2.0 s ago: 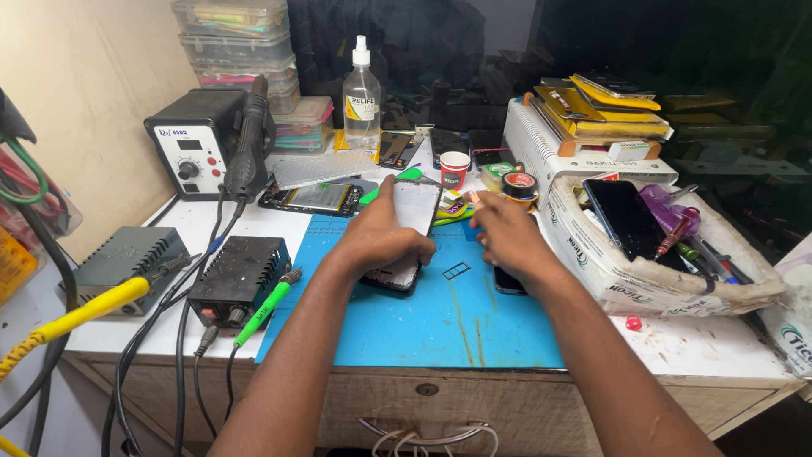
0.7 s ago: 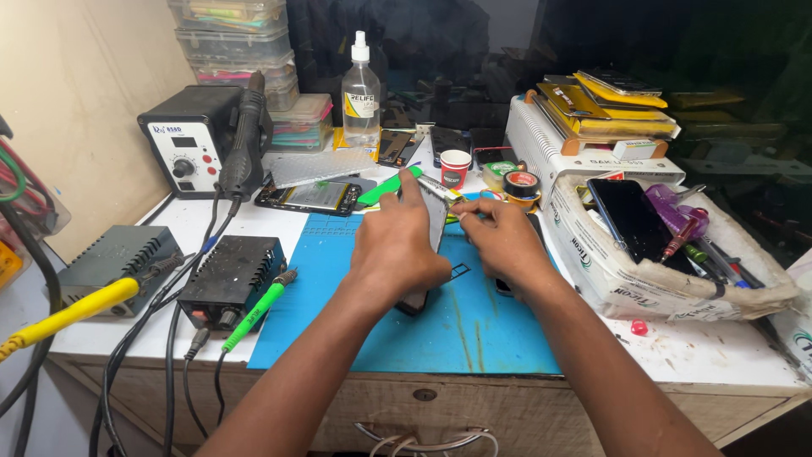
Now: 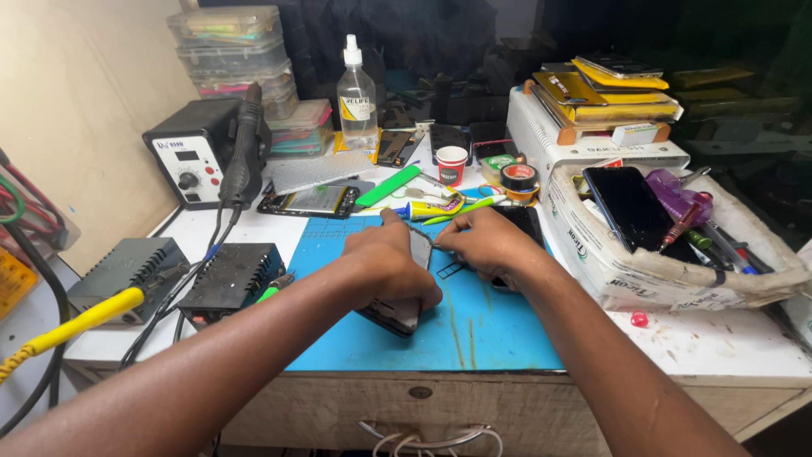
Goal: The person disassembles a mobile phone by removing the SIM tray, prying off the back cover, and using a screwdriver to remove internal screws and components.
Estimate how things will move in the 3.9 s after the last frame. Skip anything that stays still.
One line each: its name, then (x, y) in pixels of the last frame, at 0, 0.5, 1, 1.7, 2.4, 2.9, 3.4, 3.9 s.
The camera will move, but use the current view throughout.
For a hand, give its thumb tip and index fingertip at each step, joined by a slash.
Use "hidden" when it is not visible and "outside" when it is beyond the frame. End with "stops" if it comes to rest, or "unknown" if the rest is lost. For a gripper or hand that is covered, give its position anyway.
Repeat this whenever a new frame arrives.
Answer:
phone body with exposed battery: (403, 286) (417, 235) (384, 209) (388, 214) (397, 211) (399, 214) (367, 240) (380, 265)
black phone back cover: (391, 326) (418, 297) (415, 223) (424, 229) (429, 234) (428, 244) (357, 299) (372, 327)
thin metal pry knife: (440, 246) (440, 179) (452, 209) (445, 214) (455, 212) (456, 209) (471, 178) (437, 217)
left hand: (429, 304)/(374, 211) (448, 240)/(405, 204) (392, 183)/(342, 185) (401, 191)/(336, 192) (413, 191)/(339, 175) (414, 197)/(340, 176) (395, 254)/(351, 181) (408, 288)/(354, 222)
right hand: (438, 240)/(441, 247) (451, 186)/(455, 207) (418, 244)/(436, 209) (417, 254)/(438, 213) (420, 250)/(440, 208) (423, 255)/(441, 213) (471, 181)/(469, 196) (441, 221)/(439, 215)

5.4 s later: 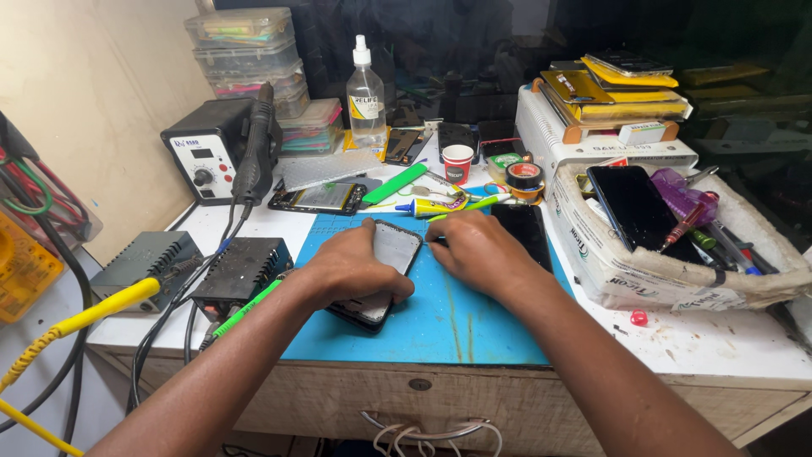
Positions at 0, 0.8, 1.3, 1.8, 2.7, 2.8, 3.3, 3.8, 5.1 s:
phone body with exposed battery: (381, 269) (379, 263) (383, 267) (381, 264) (399, 288) (397, 291) (393, 292) stops
black phone back cover: (360, 321) (368, 314) (370, 322) (363, 323) (370, 332) (368, 334) (359, 335) stops
thin metal pry knife: (428, 241) (436, 224) (414, 217) (437, 219) (496, 271) (494, 272) (492, 275) (492, 280) (456, 280)
left hand: (400, 297)/(372, 248) (402, 279)/(378, 248) (410, 290)/(372, 248) (397, 288)/(359, 230) (389, 328)/(395, 246) (391, 329)/(397, 248) (382, 327)/(392, 250) (384, 329)/(392, 253) (375, 335)/(385, 265)
right hand: (432, 249)/(430, 239) (434, 233)/(433, 226) (431, 235)/(423, 235) (437, 230)/(436, 229) (482, 279)/(477, 268) (482, 280)/(476, 269) (479, 283)/(478, 276) (480, 287)/(476, 276) (463, 291)/(461, 283)

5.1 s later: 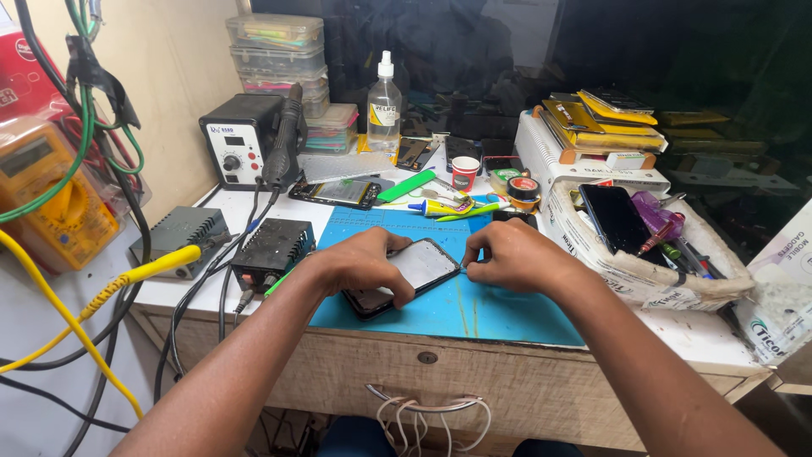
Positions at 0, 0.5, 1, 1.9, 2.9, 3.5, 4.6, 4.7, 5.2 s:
phone body with exposed battery: (409, 273) (407, 271) (403, 254) (421, 230) (418, 216) (395, 224) (371, 210) (373, 211) (378, 215)
black phone back cover: (378, 308) (378, 309) (381, 297) (419, 272) (435, 236) (432, 235) (446, 227) (446, 225) (451, 218)
thin metal pry knife: (467, 264) (464, 264) (500, 243) (491, 205) (481, 216) (486, 217) (494, 208) stops
left hand: (399, 303)/(403, 250) (399, 301)/(403, 248) (407, 282)/(395, 237) (438, 245)/(410, 226) (432, 222)/(426, 215) (391, 205)/(419, 212) (368, 203)/(378, 193) (367, 200)/(383, 191) (332, 175)/(389, 182)
right hand: (473, 273)/(470, 267) (471, 269)/(469, 263) (490, 248)/(488, 241) (461, 211)/(480, 209) (451, 228)/(462, 212) (453, 229)/(459, 208) (463, 219)/(485, 209) stops

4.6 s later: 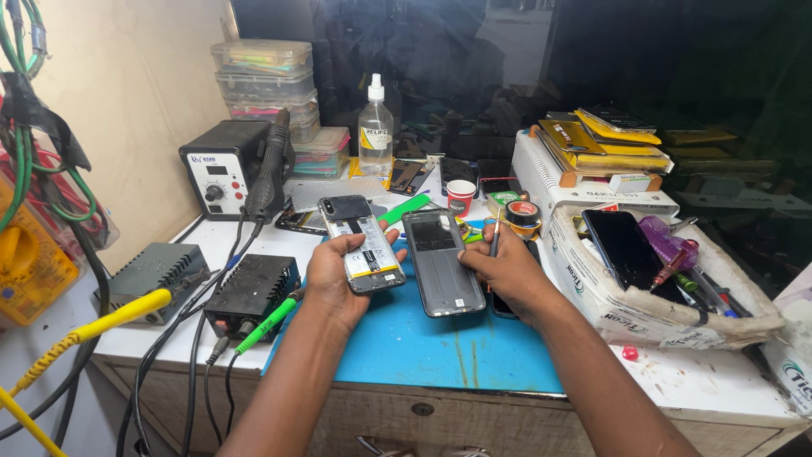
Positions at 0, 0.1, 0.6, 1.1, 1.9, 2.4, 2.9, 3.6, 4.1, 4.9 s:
phone body with exposed battery: (362, 244) (363, 245) (369, 250) (369, 254) (354, 245) (360, 236) (307, 230) (347, 245) (355, 247) (358, 249)
black phone back cover: (443, 261) (443, 260) (445, 254) (448, 252) (472, 231) (486, 223) (474, 219) (443, 227) (445, 227) (441, 255)
thin metal pry knife: (495, 241) (497, 240) (496, 243) (494, 242) (529, 223) (551, 222) (539, 222) (511, 226) (512, 226) (504, 243)
left hand: (358, 237)/(369, 224) (356, 233)/(375, 222) (316, 209)/(381, 214) (315, 210)/(383, 219) (309, 209)/(357, 210) (375, 229)/(372, 210) (298, 211)/(318, 202) (310, 208)/(359, 214) (304, 211)/(360, 212) (313, 208)/(367, 215)
right hand: (462, 254)/(485, 242) (463, 252)/(486, 240) (464, 249)/(486, 239) (464, 248)/(485, 237) (498, 232)/(515, 225) (514, 222)/(537, 220) (504, 219)/(528, 217) (467, 240)/(501, 221) (465, 235)/(502, 220) (464, 246)/(486, 240)

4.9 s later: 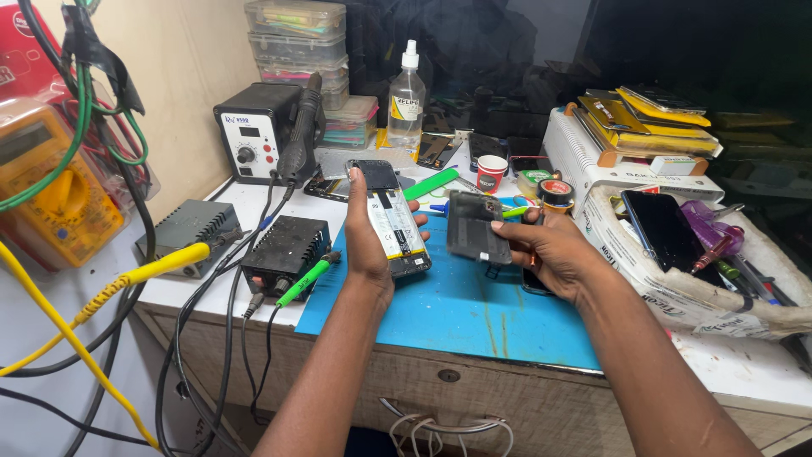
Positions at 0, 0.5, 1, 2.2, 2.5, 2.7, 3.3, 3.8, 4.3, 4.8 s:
phone body with exposed battery: (392, 220) (376, 210) (373, 204) (377, 207) (378, 206) (385, 206) (475, 207) (506, 276) (503, 287) (502, 301)
black phone back cover: (480, 228) (464, 259) (433, 234) stops
thin metal pry knife: (539, 222) (514, 240) (483, 177) (517, 235) (516, 238) (516, 219) (562, 211) (558, 220) (584, 225) (584, 225)
left hand: (352, 174)/(401, 186) (351, 177)/(385, 183) (356, 176)/(387, 185) (354, 175)/(388, 185) (358, 174)/(392, 187) (364, 174)/(395, 185) (485, 227)/(464, 187) (527, 303)/(501, 260) (523, 323)/(502, 278) (518, 340)/(511, 282)
right hand: (497, 223)/(519, 218) (482, 248)/(490, 237) (467, 186)/(495, 193) (493, 274)/(514, 251) (493, 281)/(511, 264) (483, 237)/(490, 242) (553, 212)/(559, 200) (534, 241)/(553, 242) (687, 194)/(711, 165) (717, 222)/(724, 226)

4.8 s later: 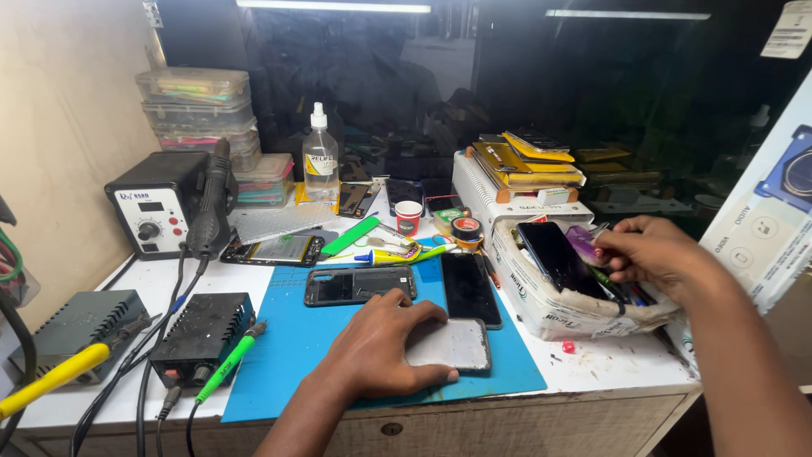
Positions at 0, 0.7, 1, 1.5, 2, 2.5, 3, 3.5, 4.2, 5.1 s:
phone body with exposed battery: (431, 345) (449, 338) (442, 334) (435, 344) (437, 328) (372, 276) (393, 325) (405, 337) (407, 327) (411, 333)
red precision screwdriver: (606, 254) (633, 212) (614, 197) (610, 228) (504, 251) (542, 257) (536, 259) (516, 255) (439, 255) (432, 263)
purple cleaning brush: (585, 244) (587, 234) (588, 215) (586, 242) (600, 250) stops
left hand: (451, 381)/(439, 322) (469, 370)/(455, 319) (459, 368)/(444, 321) (457, 373)/(436, 323) (452, 354)/(427, 323) (367, 254)/(349, 246) (379, 325)/(385, 318) (356, 327)/(356, 313) (443, 358)/(415, 306) (449, 355)/(413, 313)
right hand: (601, 238)/(606, 240) (634, 204)/(615, 215) (618, 185)/(603, 190) (599, 224)/(637, 174) (485, 259)/(525, 219) (524, 253)/(578, 231) (516, 256)/(567, 231) (496, 254)/(543, 225) (433, 258)/(446, 221) (422, 268)/(431, 226)

